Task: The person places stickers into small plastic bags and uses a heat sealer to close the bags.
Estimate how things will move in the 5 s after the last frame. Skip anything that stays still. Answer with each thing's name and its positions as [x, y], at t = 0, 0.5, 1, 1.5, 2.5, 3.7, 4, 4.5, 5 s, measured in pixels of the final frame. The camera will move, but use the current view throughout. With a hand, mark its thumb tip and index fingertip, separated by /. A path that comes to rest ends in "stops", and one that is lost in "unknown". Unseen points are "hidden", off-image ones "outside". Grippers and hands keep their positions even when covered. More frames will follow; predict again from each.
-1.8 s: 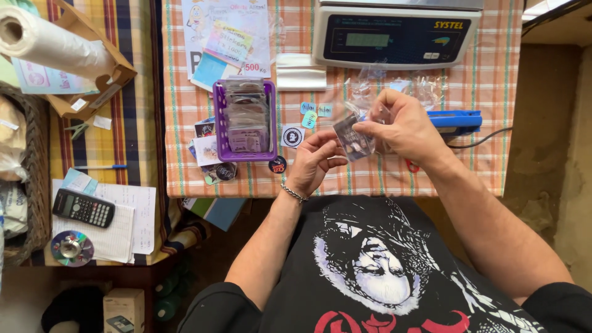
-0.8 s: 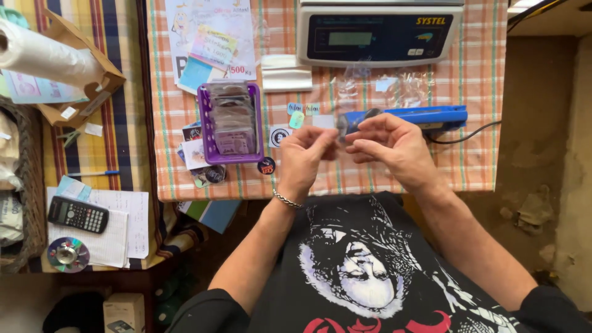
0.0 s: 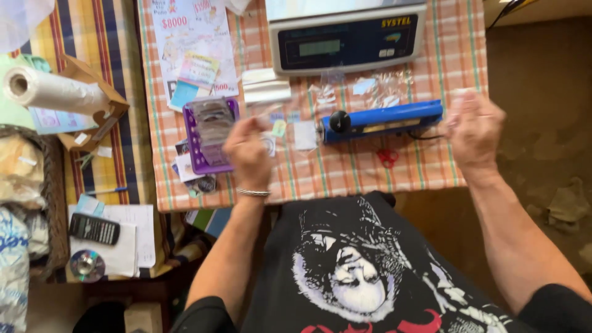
dark rectangular sticker with white back: [305, 135] [305, 135] [305, 135] [305, 135] [305, 135] [342, 135] [297, 99] [285, 165] [294, 171]
small clear plastic bag: [273, 118] [324, 115] [341, 151] [343, 179] [380, 150] [345, 154] [347, 151] [346, 148] [367, 146]
left hand: [248, 131]/[263, 125] [293, 120]/[302, 133] [327, 149]/[332, 151] [334, 172]/[332, 176] [293, 160]/[299, 154] [324, 126]/[327, 120] [274, 102]/[268, 88] [270, 164]/[271, 160] [282, 165]/[285, 163]
right hand: [466, 90]/[454, 124] [362, 109]/[362, 71] [352, 156]/[361, 130] [357, 162]/[352, 165] [408, 159]/[406, 156] [364, 169]/[366, 161] [373, 160]/[374, 158] [373, 154]/[373, 154] [398, 150]/[397, 146]

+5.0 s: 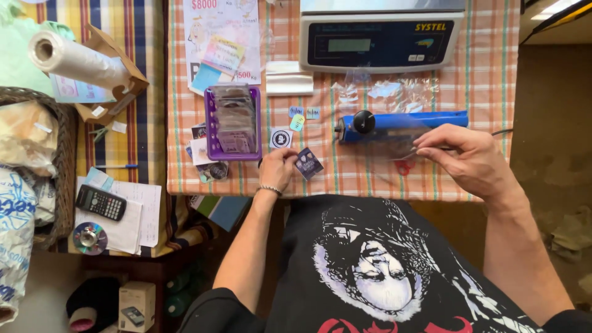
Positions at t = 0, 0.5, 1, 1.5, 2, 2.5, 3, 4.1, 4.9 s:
dark rectangular sticker with white back: [308, 164] [315, 112] stops
small clear plastic bag: [388, 145] [396, 144] [382, 144] [375, 150] [378, 148] [389, 151] [391, 151] [385, 154] [393, 157]
round black sticker with red letters: hidden hidden [269, 164] [387, 139] [365, 162] hidden hidden hidden [376, 155]
white square sticker with circular portrait: [280, 139] [280, 139] [280, 139] [280, 139] [280, 135] [280, 132] [307, 135] [400, 152] [401, 169]
left hand: [295, 156]/[298, 155] [279, 165]/[279, 162] [269, 166]/[267, 165] [376, 133]/[377, 133] [295, 135]/[293, 119] [293, 132]/[280, 134] [297, 134]/[296, 129] [385, 168]/[368, 122] [375, 141]/[370, 144]
right hand: [420, 153]/[420, 148] [427, 160]/[426, 157] [410, 155]/[407, 149] [384, 157]/[387, 155] [408, 156]/[409, 158] [410, 164]/[410, 163] [415, 169]/[415, 170] [404, 150]/[403, 151] [429, 151]/[422, 151]

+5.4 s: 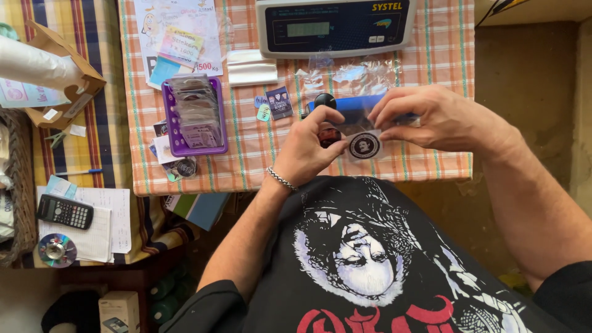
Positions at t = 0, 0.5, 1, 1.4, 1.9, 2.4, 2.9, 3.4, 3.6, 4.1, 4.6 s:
small clear plastic bag: [354, 132] [355, 124] [356, 121] [356, 109] [359, 112] [362, 122] [362, 92] [369, 119] [369, 114] [366, 119] [369, 133]
round black sticker with red letters: [329, 137] [329, 127] [331, 118] [326, 111] [326, 111] [334, 118] [330, 100] [341, 128] [343, 121] [336, 113] [345, 128]
white square sticker with circular portrait: [364, 145] [362, 135] [362, 134] [362, 122] [359, 131] [351, 149] [361, 121] [374, 142] [375, 137] [362, 141] [363, 156]
left hand: [349, 143]/[342, 124] [344, 135]/[341, 119] [345, 129]/[345, 111] [344, 121]/[342, 98] [346, 124]/[341, 102] [354, 134]/[351, 110] [358, 109]/[351, 87] [356, 108]/[355, 107] [351, 114]/[348, 104] [347, 123]/[346, 126] [358, 143]/[351, 119]
right hand: [382, 139]/[377, 129] [379, 133]/[374, 128] [373, 138]/[370, 136] [378, 125]/[371, 125] [376, 130]/[374, 127] [380, 142]/[381, 148] [395, 111]/[399, 79] [382, 128]/[385, 110] [384, 123]/[389, 104] [399, 124]/[388, 112] [386, 138]/[389, 130]

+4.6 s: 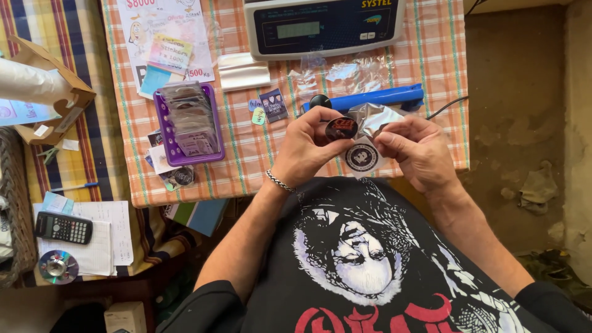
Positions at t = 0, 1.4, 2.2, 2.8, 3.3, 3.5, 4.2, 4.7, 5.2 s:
small clear plastic bag: [366, 133] [281, 83] [328, 115] [351, 104] [356, 104] [359, 106] stops
round black sticker with red letters: [341, 130] [251, 99] [313, 137] [339, 127] [345, 126] [344, 122] [347, 115] stops
white square sticker with circular portrait: [362, 156] [284, 115] [341, 130] [367, 123] [372, 120] [373, 117] stops
left hand: [356, 144]/[347, 120] [269, 110]/[260, 106] [327, 134]/[321, 138] [353, 126]/[342, 131] [358, 122]/[346, 128] [358, 121]/[347, 125] [360, 115]/[354, 120] stops
right hand: [383, 137]/[386, 129] [304, 74]/[308, 65] [335, 92]/[332, 83] [370, 86]/[361, 74] [360, 73]/[347, 67] [333, 93]/[315, 87] [321, 113]/[312, 107] [319, 112]/[308, 105] [315, 110]/[311, 104]

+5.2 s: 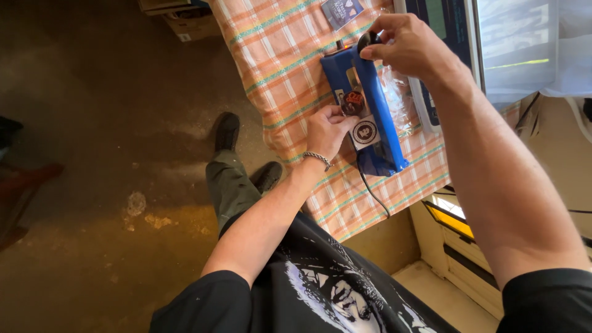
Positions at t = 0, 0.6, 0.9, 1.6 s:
small clear plastic bag: [364, 115] [362, 116] [362, 117] [314, 123]
round black sticker with red letters: [353, 102] [354, 101] [352, 105] [297, 116]
white square sticker with circular portrait: [364, 132] [364, 133] [364, 132] [328, 132]
left hand: [358, 118]/[350, 116] [356, 106]/[351, 122] [355, 109]/[342, 129] [320, 129]/[306, 120]

